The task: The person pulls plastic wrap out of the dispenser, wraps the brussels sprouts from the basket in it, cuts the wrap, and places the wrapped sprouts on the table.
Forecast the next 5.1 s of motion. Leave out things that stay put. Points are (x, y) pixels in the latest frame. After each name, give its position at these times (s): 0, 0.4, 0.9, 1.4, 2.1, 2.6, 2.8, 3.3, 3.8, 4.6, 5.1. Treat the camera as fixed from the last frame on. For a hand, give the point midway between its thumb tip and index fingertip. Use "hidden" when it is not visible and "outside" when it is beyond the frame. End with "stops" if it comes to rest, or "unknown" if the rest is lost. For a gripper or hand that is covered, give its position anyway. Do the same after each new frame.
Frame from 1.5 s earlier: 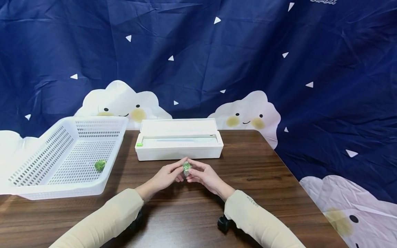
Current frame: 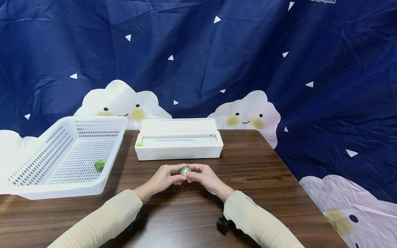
right hand: (191, 170) (191, 167) (195, 164) (194, 163) (189, 166) (189, 167) (190, 166) (191, 166) (190, 165) (193, 163) (194, 163)

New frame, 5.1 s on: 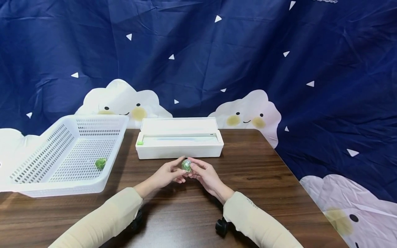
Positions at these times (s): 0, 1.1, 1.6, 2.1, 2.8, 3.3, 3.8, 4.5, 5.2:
plastic-wrapped brussels sprout: (187, 165) (188, 164) (197, 161) (209, 157) (222, 157) (227, 158) (230, 160) (231, 164) (234, 164)
left hand: (191, 165) (193, 164) (189, 162) (187, 162) (174, 151) (160, 142) (155, 140) stops
right hand: (194, 162) (195, 163) (203, 159) (215, 154) (228, 154) (233, 155) (236, 157) (238, 161) (239, 160)

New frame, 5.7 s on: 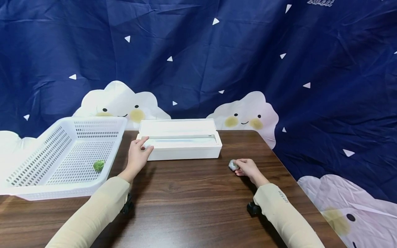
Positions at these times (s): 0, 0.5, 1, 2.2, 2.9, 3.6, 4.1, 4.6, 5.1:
right hand: (239, 161) (236, 161) (237, 163) (233, 164) (233, 163) (238, 158) (237, 149) (232, 138) (225, 134)

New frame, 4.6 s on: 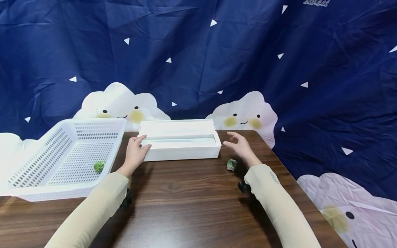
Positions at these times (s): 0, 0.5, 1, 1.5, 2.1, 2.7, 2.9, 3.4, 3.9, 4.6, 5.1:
left hand: (153, 140) (153, 142) (151, 143) (150, 145) (150, 139) (147, 135) (146, 133) (145, 128) (142, 124) (138, 124) (135, 129)
right hand: (230, 137) (224, 134) (216, 137) (214, 140) (217, 136) (219, 131) (219, 129) (222, 126) (225, 124) (229, 125) (233, 129)

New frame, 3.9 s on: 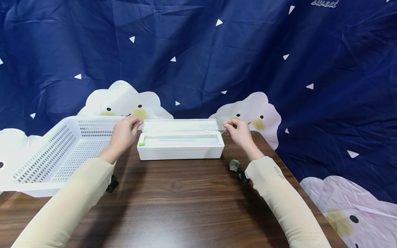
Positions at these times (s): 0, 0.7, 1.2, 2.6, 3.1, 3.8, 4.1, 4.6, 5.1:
clear plastic wrap sheet: (182, 132) (183, 132) (183, 135) (184, 167) (183, 174) (183, 177) stops
left hand: (146, 123) (143, 123) (139, 128) (143, 185) (147, 202) (149, 205) stops
right hand: (228, 125) (233, 126) (237, 130) (238, 183) (233, 196) (227, 198) stops

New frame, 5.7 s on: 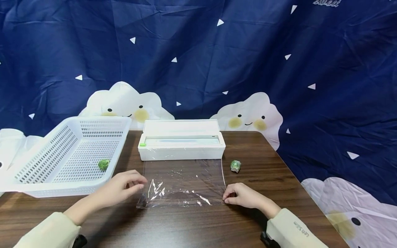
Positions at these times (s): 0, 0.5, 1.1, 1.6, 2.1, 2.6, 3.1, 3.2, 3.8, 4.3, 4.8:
bare green brussels sprout: (104, 165) (104, 165) (104, 165) (104, 165) (104, 165) (104, 165) (104, 165) (104, 165) (104, 165) (104, 150) (114, 130)
left hand: (150, 184) (124, 144) (94, 122) (100, 129) (108, 140) (110, 147) (110, 157) (111, 158) (113, 163) (112, 151) (121, 129)

